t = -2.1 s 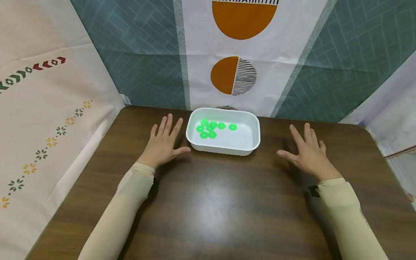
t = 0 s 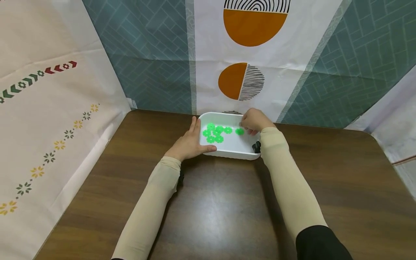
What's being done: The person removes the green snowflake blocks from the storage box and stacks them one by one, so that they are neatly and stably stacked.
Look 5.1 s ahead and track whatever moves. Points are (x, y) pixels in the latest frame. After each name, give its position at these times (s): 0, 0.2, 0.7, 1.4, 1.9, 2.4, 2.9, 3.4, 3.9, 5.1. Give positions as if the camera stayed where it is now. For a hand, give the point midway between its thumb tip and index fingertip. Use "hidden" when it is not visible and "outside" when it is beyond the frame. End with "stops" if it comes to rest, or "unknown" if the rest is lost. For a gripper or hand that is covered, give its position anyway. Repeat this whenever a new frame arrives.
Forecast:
green snowflake block: (240, 131) (239, 132) (231, 131) (232, 135) (233, 127) (244, 102) (266, 96) (283, 112) (284, 123) (277, 133)
right hand: (240, 126) (239, 132) (231, 137) (233, 138) (231, 129) (241, 101) (265, 92) (281, 112) (282, 121) (277, 131)

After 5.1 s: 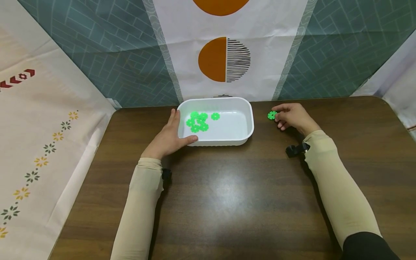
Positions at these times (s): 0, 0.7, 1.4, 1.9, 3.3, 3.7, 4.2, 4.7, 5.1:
green snowflake block: (215, 116) (215, 116) (215, 116) (215, 116) (215, 116) (211, 120) (209, 122) (215, 92) (255, 92)
right hand: (273, 112) (274, 111) (276, 111) (263, 100) (213, 117) (214, 122) (214, 123) (218, 98) (255, 90)

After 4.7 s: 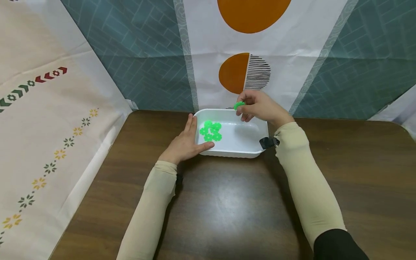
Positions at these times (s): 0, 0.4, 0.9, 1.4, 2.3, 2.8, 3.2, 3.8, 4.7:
green snowflake block: (239, 105) (277, 108) (291, 125) (290, 127) (288, 131) stops
right hand: (236, 109) (273, 104) (290, 120) (290, 125) (288, 128) stops

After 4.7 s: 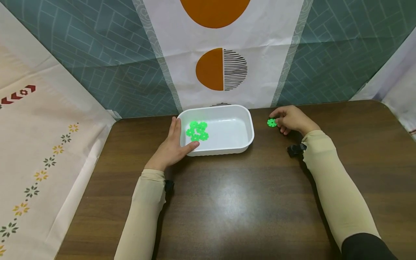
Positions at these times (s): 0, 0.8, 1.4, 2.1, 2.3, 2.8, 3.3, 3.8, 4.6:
green snowflake block: (203, 126) (203, 126) (203, 126) (203, 126) (202, 127) (203, 127) (206, 128) (209, 122) (238, 104)
right hand: (272, 120) (271, 115) (238, 103) (196, 114) (197, 125) (202, 130) (206, 131) (206, 124) (232, 103)

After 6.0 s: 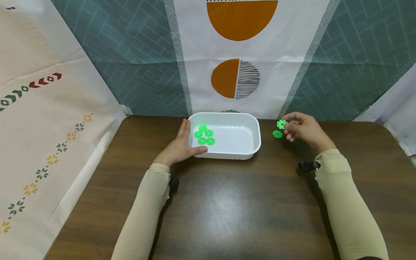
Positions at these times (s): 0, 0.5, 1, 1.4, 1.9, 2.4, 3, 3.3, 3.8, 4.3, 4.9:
green snowflake block: (282, 124) (282, 129) (280, 130) (279, 132) (278, 133) stops
right hand: (282, 123) (283, 128) (282, 128) (279, 130) (278, 130) (278, 129) (277, 130) (278, 130) (277, 129) (278, 129) (262, 118)

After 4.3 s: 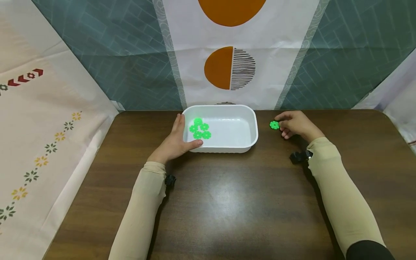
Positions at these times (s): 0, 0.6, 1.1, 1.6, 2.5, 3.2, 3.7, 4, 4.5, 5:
green snowflake block: (204, 127) (204, 127) (204, 127) (204, 127) (211, 126) (214, 126) (216, 127) (214, 124) (221, 103) (249, 104)
right hand: (275, 121) (259, 110) (216, 104) (207, 120) (210, 125) (211, 126) (215, 129) (213, 128) (216, 105) (244, 101)

